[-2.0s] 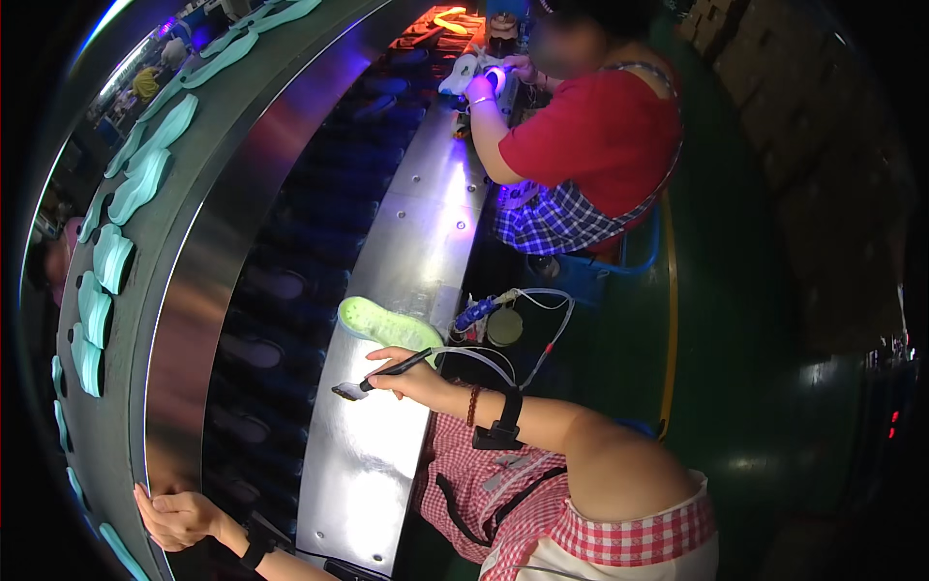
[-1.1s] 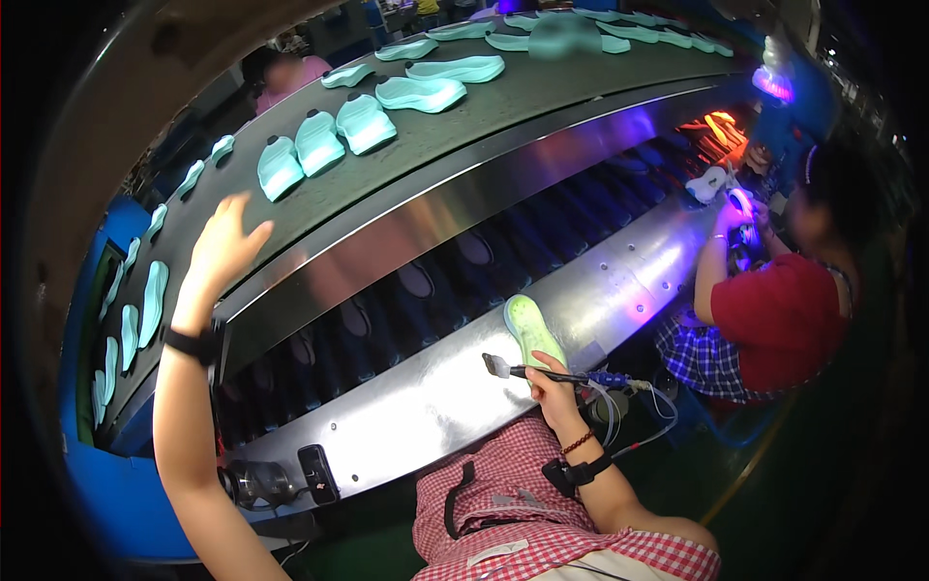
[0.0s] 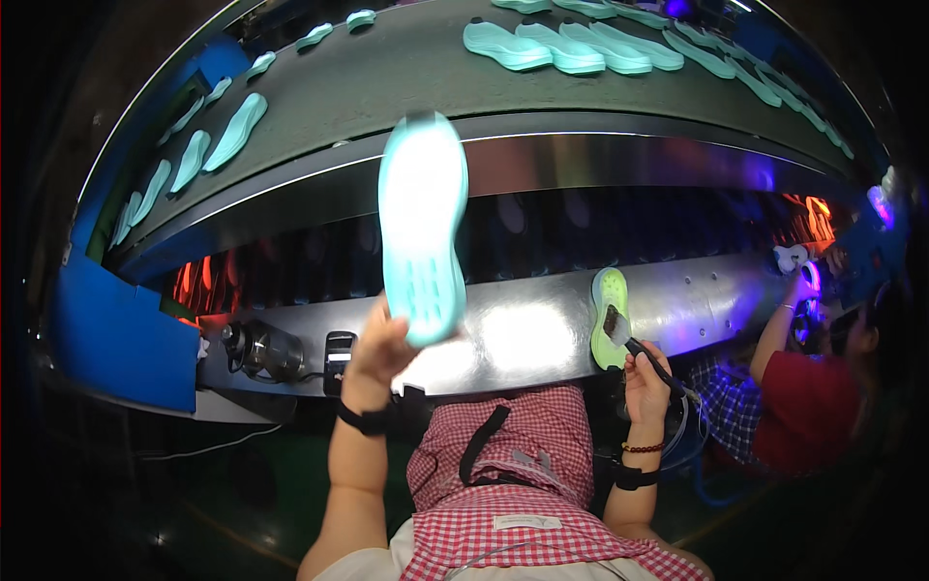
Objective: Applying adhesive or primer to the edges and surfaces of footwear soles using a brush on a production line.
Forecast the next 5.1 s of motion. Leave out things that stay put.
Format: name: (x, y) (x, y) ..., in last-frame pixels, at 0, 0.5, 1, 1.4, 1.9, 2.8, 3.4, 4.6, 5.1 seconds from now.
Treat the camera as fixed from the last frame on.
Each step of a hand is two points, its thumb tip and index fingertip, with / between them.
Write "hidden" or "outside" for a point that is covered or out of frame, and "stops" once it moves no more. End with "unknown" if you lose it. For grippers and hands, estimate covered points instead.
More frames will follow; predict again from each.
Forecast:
black glue brush with feed tube: (639, 350) (540, 360) (515, 341) (540, 379) (524, 385) (531, 407) (530, 405) (559, 420) (530, 385)
turquoise shoe sole: (422, 229) (485, 366) (494, 367) (469, 364) (466, 358) (404, 344) (490, 309) (466, 374) (472, 370)
left hand: (404, 318)/(434, 273) (431, 342)/(504, 333) (446, 343)/(492, 332) (420, 336)/(476, 328) (412, 333)/(473, 321) (320, 354)/(397, 291) (420, 329)/(466, 318) (399, 372)/(445, 362) (415, 331)/(486, 329)
right hand: (644, 354)/(645, 342) (539, 364)/(533, 350) (496, 345)/(496, 329) (525, 390)/(518, 373) (502, 400)/(494, 381) (523, 424)/(513, 407) (514, 411)/(507, 390) (548, 432)/(541, 418) (516, 392)/(512, 375)

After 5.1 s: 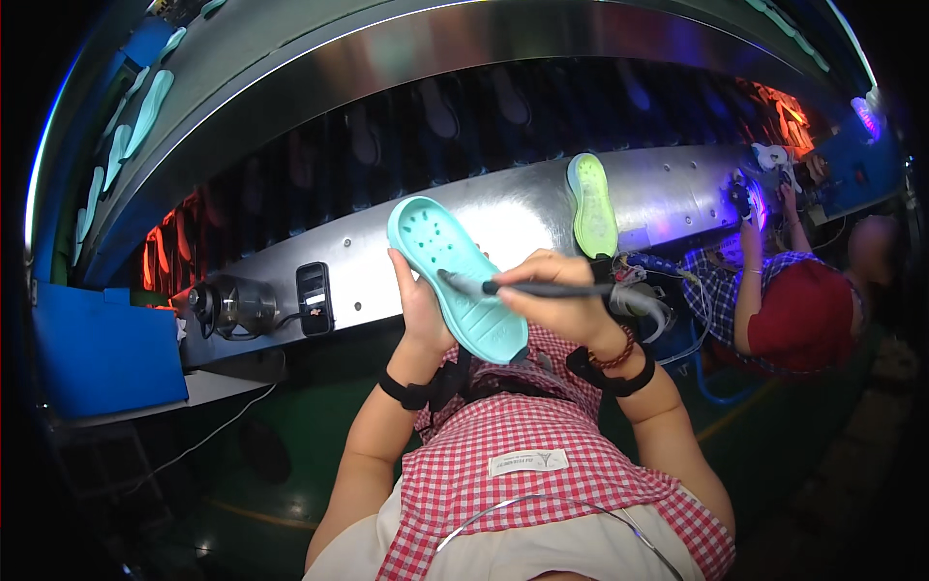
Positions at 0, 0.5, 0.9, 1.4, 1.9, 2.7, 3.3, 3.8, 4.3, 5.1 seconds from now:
black glue brush with feed tube: (523, 288) (527, 346) (533, 301) (519, 305) (522, 300) (563, 326) (586, 284) (553, 230) (539, 274) (610, 241)
turquoise shoe sole: (456, 280) (411, 265) (378, 257) (396, 208) (414, 195) (491, 282) (480, 259) (491, 231) (427, 204) (192, 64)
left hand: (388, 249)/(465, 234) (326, 260)/(393, 201) (276, 271)/(364, 195) (347, 262)/(397, 210) (351, 246)/(415, 201) (458, 261)/(481, 259) (444, 247)/(470, 236) (456, 235)/(482, 220) (378, 218)/(408, 188) outside
right hand: (508, 297)/(501, 278) (501, 364)/(488, 346) (528, 317)/(517, 299) (500, 319)/(490, 299) (504, 317)/(491, 298) (559, 338)/(533, 334) (582, 300)/(559, 281) (542, 237)/(531, 229) (544, 278)/(529, 264) (608, 242)/(603, 230)

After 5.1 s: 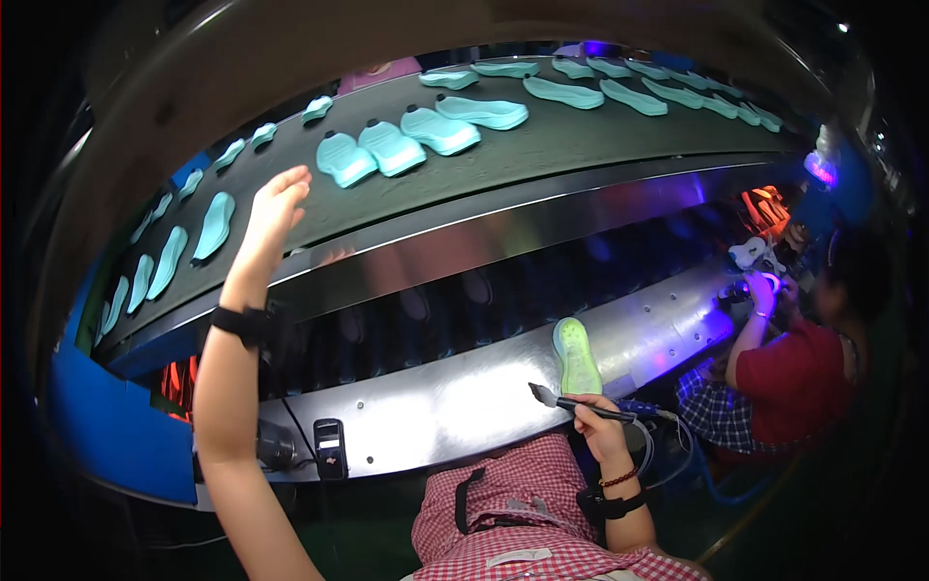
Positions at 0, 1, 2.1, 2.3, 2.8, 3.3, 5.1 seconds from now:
black glue brush with feed tube: (581, 407) (574, 396) (516, 448) (525, 456) (514, 450) (532, 437) (546, 471)
turquoise shoe sole: (345, 158) (313, 288) (452, 426) (453, 432) (455, 428) (413, 423) (431, 442)
left hand: (305, 188)/(304, 171) (286, 346)/(308, 320) (407, 422)/(450, 398) (400, 423)/(449, 401) (397, 424)/(450, 399) (347, 440)/(402, 388) (377, 427)/(425, 406)
right hand: (579, 408)/(574, 397) (569, 398)/(567, 388) (494, 454)/(485, 442) (514, 465)/(501, 453) (507, 464)/(495, 450) (523, 459)/(512, 443) (541, 486)/(528, 470)

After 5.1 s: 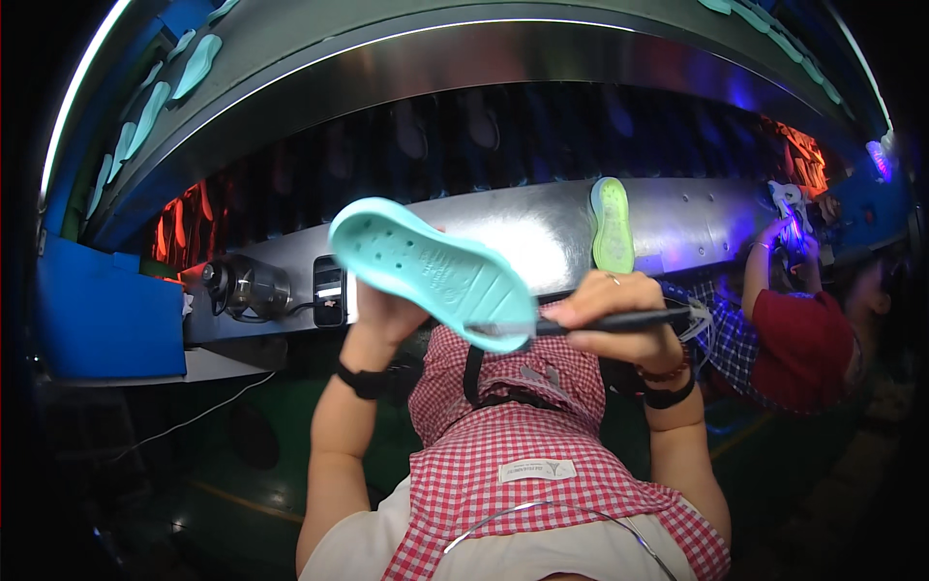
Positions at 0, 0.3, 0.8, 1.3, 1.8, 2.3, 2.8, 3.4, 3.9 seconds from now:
black glue brush with feed tube: (578, 324) (534, 272) (526, 332) (547, 303) (531, 329) (543, 359) (556, 341) (585, 315) (520, 280)
turquoise shoe sole: (433, 275) (462, 282) (430, 269) (405, 248) (425, 211) (444, 192) (503, 298) (476, 295) (487, 270)
left hand: (371, 245)/(433, 228) (387, 252)/(465, 234) (343, 265)/(424, 212) (301, 252)/(398, 189) (372, 251)/(423, 204) (386, 220)/(447, 193) (471, 270)/(497, 270) (447, 273)/(467, 267) (457, 270)/(477, 253)
right hand: (567, 344)/(557, 318) (515, 288)/(510, 271) (510, 344)/(498, 324) (542, 317)/(531, 301) (513, 341)/(501, 321) (533, 372)/(521, 357) (561, 354)/(538, 347) (573, 333)/(555, 317) (497, 287)/(490, 288)

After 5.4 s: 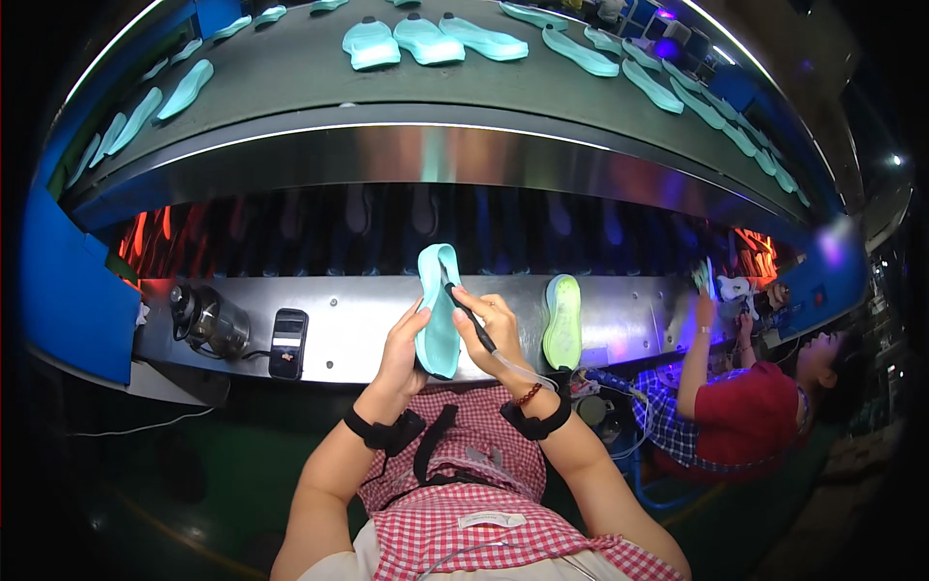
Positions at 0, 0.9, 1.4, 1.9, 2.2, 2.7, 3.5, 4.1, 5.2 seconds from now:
black glue brush with feed tube: (464, 309) (574, 353) (566, 340) (555, 351) (580, 357) (583, 351) (589, 332) (509, 335) (510, 354)
turquoise shoe sole: (438, 311) (285, 142) (236, 70) stops
turquoise shoe sole: (370, 44) (370, 44) (370, 44) (343, 35) (427, 24) (570, 57) (431, 148) (460, 359) (461, 347)
turquoise shoe sole: (428, 41) (428, 41) (428, 41) (411, 28) (493, 31) (635, 83) (614, 78) stops
turquoise shoe sole: (485, 39) (485, 39) (485, 39) (485, 39) (533, 49) (669, 102) (648, 94) stops
left hand: (429, 308)/(443, 292) (234, 147)/(294, 122) (374, 37)/(352, 35) (403, 49)/(372, 40) (473, 49)/(443, 41) (597, 86)/(591, 78) (395, 208)/(405, 182) (399, 326)/(467, 320) (408, 310)/(470, 306)
right hand: (461, 316)/(461, 292) (607, 359)/(587, 340) (594, 349)/(576, 333) (584, 358)/(567, 344) (602, 367)/(586, 352) (604, 364)/(589, 347) (590, 339)/(591, 326) (509, 337)/(504, 326) (494, 365)/(488, 349)

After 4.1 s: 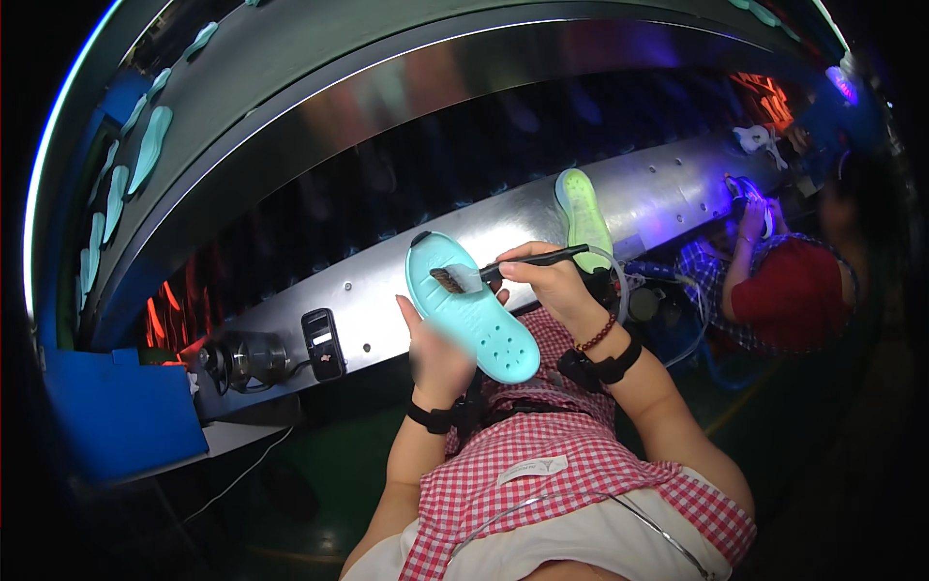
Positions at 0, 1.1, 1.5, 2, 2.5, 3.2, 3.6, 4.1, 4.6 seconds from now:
black glue brush with feed tube: (508, 266) (504, 296) (527, 320) (520, 334) (518, 296) (516, 272) (527, 270) (535, 290) (578, 306)
turquoise shoe sole: (469, 306) (460, 298) (407, 295) (379, 297) (393, 278) (409, 261) (436, 218) (480, 226) (508, 269)
left hand: (394, 299)/(460, 264) (390, 284)/(450, 254) (342, 305)/(399, 253) (304, 324)/(360, 247) (324, 299)/(371, 242) (340, 266)/(391, 220) (395, 275)/(447, 223) (417, 256)/(463, 237) (458, 262)/(489, 270)
right hand: (508, 269)/(500, 257) (490, 315)/(478, 298) (511, 337)/(497, 317) (516, 348)/(501, 333) (501, 314)/(491, 300) (500, 281)/(493, 273) (520, 269)/(513, 262) (525, 320)/(509, 304) (568, 327)/(551, 315)

